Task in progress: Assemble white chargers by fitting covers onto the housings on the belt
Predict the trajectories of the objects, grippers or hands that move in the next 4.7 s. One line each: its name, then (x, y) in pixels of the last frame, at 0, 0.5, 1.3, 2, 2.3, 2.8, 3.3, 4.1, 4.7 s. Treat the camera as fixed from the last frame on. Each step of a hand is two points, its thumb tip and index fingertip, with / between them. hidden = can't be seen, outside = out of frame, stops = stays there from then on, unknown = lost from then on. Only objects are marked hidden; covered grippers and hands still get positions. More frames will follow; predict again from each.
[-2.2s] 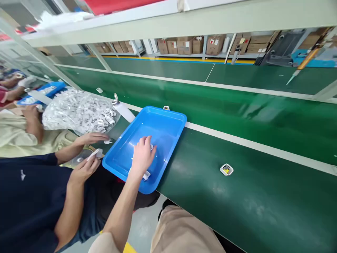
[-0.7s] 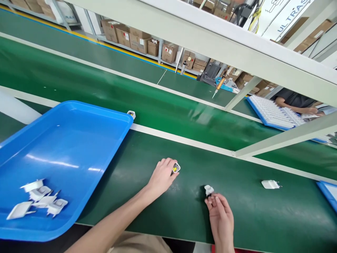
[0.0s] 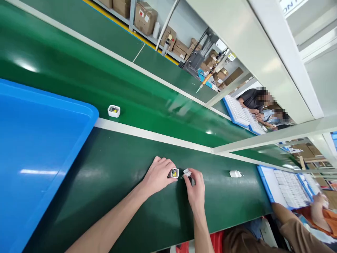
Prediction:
white pronged charger cover: (187, 173) (183, 173) (177, 173) (176, 175) (177, 173) (177, 173) (175, 172) (175, 175) (181, 176)
left hand: (176, 177)/(173, 171) (176, 174)/(174, 171) (178, 177)/(173, 173) (179, 177)/(173, 175) (179, 177)/(172, 175) (179, 181)/(166, 178) (178, 178)/(165, 179) (177, 183)/(169, 179) (178, 184)/(172, 179)
right hand: (187, 174)/(188, 170) (184, 176)/(175, 166) (180, 174)/(175, 171) (181, 174)/(176, 172) (178, 173)/(175, 172) (184, 173)/(181, 172) (171, 187)/(175, 175) (179, 188)/(180, 173) (181, 176)/(180, 176)

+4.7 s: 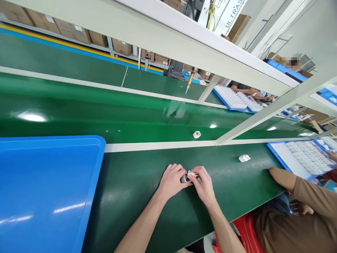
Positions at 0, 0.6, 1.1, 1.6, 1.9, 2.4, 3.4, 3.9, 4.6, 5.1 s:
white pronged charger cover: (192, 174) (215, 180) (222, 181) (219, 183) (204, 179) (186, 178) stops
white charger housing: (197, 134) (197, 134) (207, 132) (165, 160) (165, 163) (165, 167) stops
left hand: (191, 182)/(185, 179) (187, 170)/(183, 163) (214, 135)/(212, 130) (170, 164)/(169, 159) (180, 183)/(178, 163) (188, 181)/(185, 177) (189, 181)/(186, 178) (186, 179)/(189, 177) (186, 178)/(186, 178) (187, 177)/(186, 175)
right hand: (191, 174)/(191, 174) (218, 178)/(214, 178) (219, 180)/(215, 182) (217, 185)/(214, 180) (204, 180)/(199, 178) (191, 178)/(187, 178) (192, 178)/(188, 181) stops

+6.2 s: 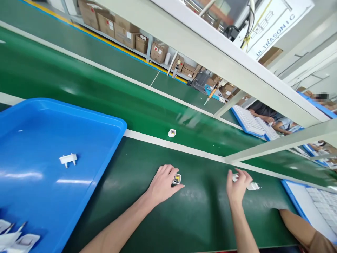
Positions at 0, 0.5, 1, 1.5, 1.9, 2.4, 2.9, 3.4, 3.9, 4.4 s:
white charger housing: (176, 179) (177, 183) (158, 179) (158, 179) (158, 179) hidden hidden hidden hidden hidden
white charger housing: (172, 133) (167, 141) (171, 185) (173, 177) (173, 176) (173, 175) (186, 166) (187, 166) (187, 167) (187, 170)
white pronged charger cover: (68, 160) (68, 160) (68, 160) (106, 159) (188, 178) (185, 168) (191, 175) (179, 192) (184, 205) (197, 174)
left hand: (181, 184)/(178, 174) (182, 190)/(174, 181) (135, 167)/(128, 159) (121, 152)/(117, 153) (189, 176)/(189, 169) (174, 178)/(174, 172) (185, 169)/(185, 164) (184, 168)/(186, 163) (186, 170)/(185, 165) (186, 173)/(186, 169)
right hand: (228, 170)/(233, 167) (172, 140)/(172, 137) (174, 184)/(172, 171) (192, 173)/(193, 164) (190, 182)/(187, 177) (185, 174)/(183, 167) (199, 164)/(197, 161) (181, 187)/(184, 183) (182, 205)/(178, 198) (197, 176)/(196, 173)

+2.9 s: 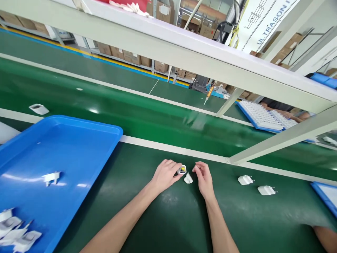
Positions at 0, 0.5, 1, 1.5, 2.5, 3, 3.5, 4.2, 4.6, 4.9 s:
white charger housing: (182, 169) (184, 170) (186, 171) (186, 174) (186, 177) (186, 178) (187, 176) (189, 176) (190, 179) (190, 180)
white pronged charger cover: (188, 179) (175, 197) (179, 212) (195, 178) (190, 175) (189, 175) (190, 175) (191, 175) (191, 176) (192, 178)
left hand: (182, 173)/(181, 167) (181, 171)/(182, 167) (182, 174)/(182, 169) (182, 176)/(182, 173) (182, 177)/(180, 175) (182, 177)/(180, 175) (185, 181)/(181, 173) (183, 180)/(182, 175) (182, 183)/(180, 178) (182, 183)/(179, 179)
right hand: (196, 167)/(195, 163) (177, 192)/(180, 188) (176, 212)/(173, 204) (192, 180)/(192, 177) (186, 175)/(186, 174) (184, 175)/(185, 174) (184, 178)/(186, 173) (185, 178)/(188, 174) (189, 175)/(190, 177) (188, 178)/(192, 180)

